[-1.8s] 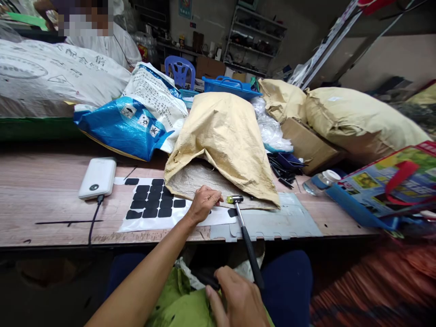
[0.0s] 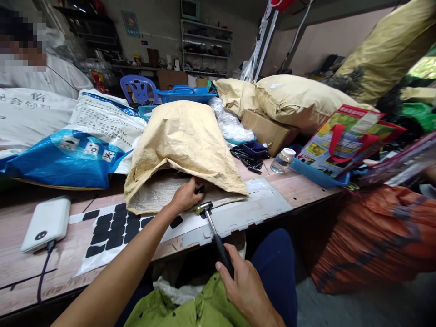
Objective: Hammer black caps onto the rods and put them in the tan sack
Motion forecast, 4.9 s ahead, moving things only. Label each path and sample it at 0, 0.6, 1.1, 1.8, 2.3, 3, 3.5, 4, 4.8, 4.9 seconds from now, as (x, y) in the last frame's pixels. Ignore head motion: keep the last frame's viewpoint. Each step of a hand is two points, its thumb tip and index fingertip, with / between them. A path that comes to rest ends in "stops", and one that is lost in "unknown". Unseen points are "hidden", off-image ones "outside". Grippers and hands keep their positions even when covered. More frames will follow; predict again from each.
small mallet with yellow tip and black handle: (215, 234) (222, 225) (214, 225) (218, 217) (216, 224) (204, 200) stops
black rod: (200, 189) (192, 207) (192, 206) (191, 205) (193, 204) (198, 212) stops
left hand: (202, 195)/(200, 188) (196, 210)/(196, 205) (195, 210)/(196, 205) (195, 208)/(195, 204) (192, 205)/(196, 204) (198, 212)/(200, 211) (198, 213)/(201, 213) (197, 211)/(197, 215) (192, 202)/(196, 213) (193, 204)/(197, 211)
right hand: (222, 261)/(221, 247) (222, 251)/(224, 235) (217, 246)/(218, 228) (220, 239)/(221, 221) (222, 239)/(219, 225) (198, 217)/(201, 213) (198, 218)/(199, 213) (197, 216)/(200, 216) stops

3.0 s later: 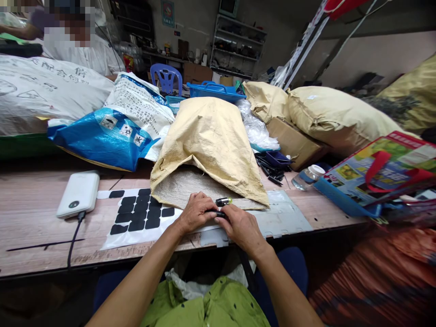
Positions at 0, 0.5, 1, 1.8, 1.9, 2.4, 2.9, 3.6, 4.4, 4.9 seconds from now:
left hand: (218, 214)/(219, 213) (218, 214)/(220, 215) (217, 212)/(216, 215) (215, 203)/(215, 213) (216, 205)/(217, 212) (217, 216)/(219, 212) (210, 210)/(217, 203) (207, 197)/(211, 199) (214, 194)/(216, 194) (243, 171)/(244, 169)
right hand: (218, 218)/(221, 215) (218, 220)/(218, 214) (216, 217)/(218, 217) (214, 216)/(220, 216) (216, 215)/(220, 215) (217, 217)/(219, 219) (218, 229)/(222, 237) (205, 268)/(209, 277) (210, 282)/(208, 284) (206, 283)/(205, 284)

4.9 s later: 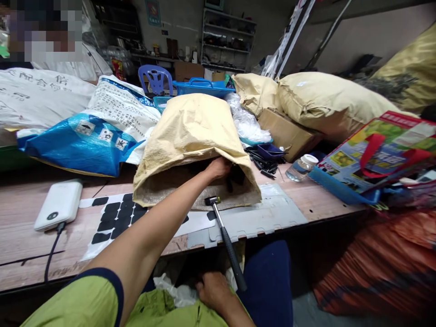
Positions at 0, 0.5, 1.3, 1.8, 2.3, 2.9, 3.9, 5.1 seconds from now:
small mallet with yellow tip and black handle: (223, 230) (223, 230) (223, 230) (221, 229) (224, 234) (229, 241) (238, 232) (222, 228)
black rod: hidden hidden hidden hidden (207, 212) (204, 217) (204, 217) (206, 230)
bunch of black rods: (235, 176) (214, 177) (178, 179) (188, 179) stops
right hand: (200, 285)/(200, 285) (195, 287)/(196, 284) (202, 303)/(199, 300) (231, 255)/(230, 241) unknown

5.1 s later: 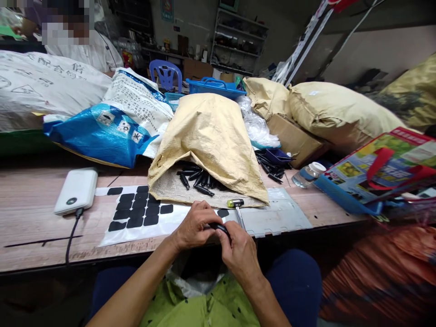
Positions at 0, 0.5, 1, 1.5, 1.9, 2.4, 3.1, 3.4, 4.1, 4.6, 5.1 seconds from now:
small mallet with yellow tip and black handle: (241, 221) (241, 221) (241, 221) (241, 221) (241, 221) (241, 221) (241, 221) (251, 235) (249, 238) (246, 238) (248, 230)
black rod: (204, 191) (204, 191) (204, 191) (204, 191) (204, 191) (208, 188) (213, 201) (217, 213) (216, 214) (216, 213) (216, 209)
left hand: (218, 229)/(222, 225) (219, 232)/(223, 228) (220, 235)/(222, 230) (217, 237)/(218, 234) (224, 252)/(221, 238) (214, 190)/(210, 190) (217, 206)/(216, 201) (218, 218)/(218, 212) (218, 218)/(218, 213) (219, 218)/(218, 212) (217, 209)/(218, 210)
right hand: (221, 230)/(221, 235) (215, 235)/(224, 241) (222, 233)/(222, 238) (220, 236)/(220, 247) (214, 272)/(217, 285) (213, 281)/(212, 280) (207, 286)/(202, 286) (244, 256)/(238, 250) (249, 249)/(249, 231) (247, 249)/(243, 230) (252, 241)/(246, 223)

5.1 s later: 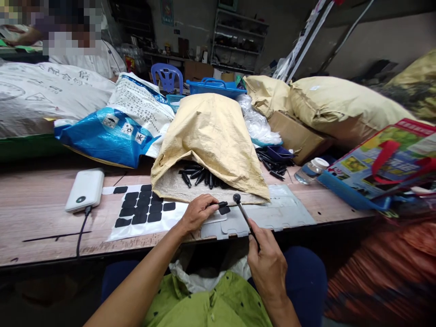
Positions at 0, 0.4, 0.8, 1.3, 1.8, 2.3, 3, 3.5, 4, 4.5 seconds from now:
small mallet with yellow tip and black handle: (248, 223) (241, 222) (228, 207) stops
black rod: (218, 205) (220, 208) (224, 217) (220, 221) (221, 221) (224, 221) (225, 224) (220, 225) (210, 259) hidden
left hand: (219, 205)/(220, 207) (219, 206)/(222, 210) (221, 211)/(220, 221) (228, 229)/(224, 222) (228, 226)/(225, 222) (224, 219)/(224, 220) (223, 219)/(222, 221) (223, 221)/(220, 225) (223, 225)/(221, 225) (194, 176)/(184, 182)
right hand: (254, 236)/(248, 219) (239, 226)/(237, 214) (223, 219)/(223, 216) (227, 225)/(226, 225) (225, 225)/(225, 226) (224, 224)/(225, 224) (220, 231)/(224, 231) (220, 228)/(219, 230) (217, 263)/(215, 266) (225, 271)/(224, 271)

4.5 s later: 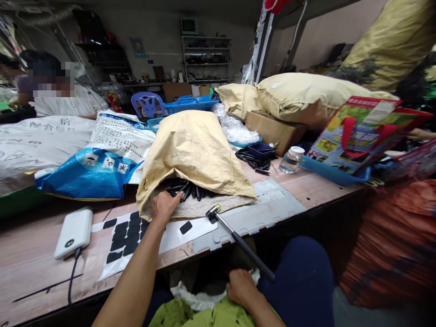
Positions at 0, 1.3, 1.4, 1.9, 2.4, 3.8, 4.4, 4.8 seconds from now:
small mallet with yellow tip and black handle: (233, 233) (255, 233) (256, 240) (231, 236) (228, 233) (236, 229) stops
black rod: (170, 193) (207, 215) (208, 217) (208, 219) (208, 218) (204, 216) stops
left hand: (181, 192)/(173, 200) (208, 218)/(205, 213) (211, 220)/(208, 215) (211, 221)/(210, 216) (211, 221)/(210, 216) (202, 211)/(200, 226) stops
right hand: (231, 282)/(231, 282) (253, 247)/(255, 235) (248, 246)/(249, 232) (234, 243)/(231, 223) (229, 243)/(225, 222) (204, 216)/(205, 212) (203, 218)/(206, 213) (201, 219)/(205, 212)

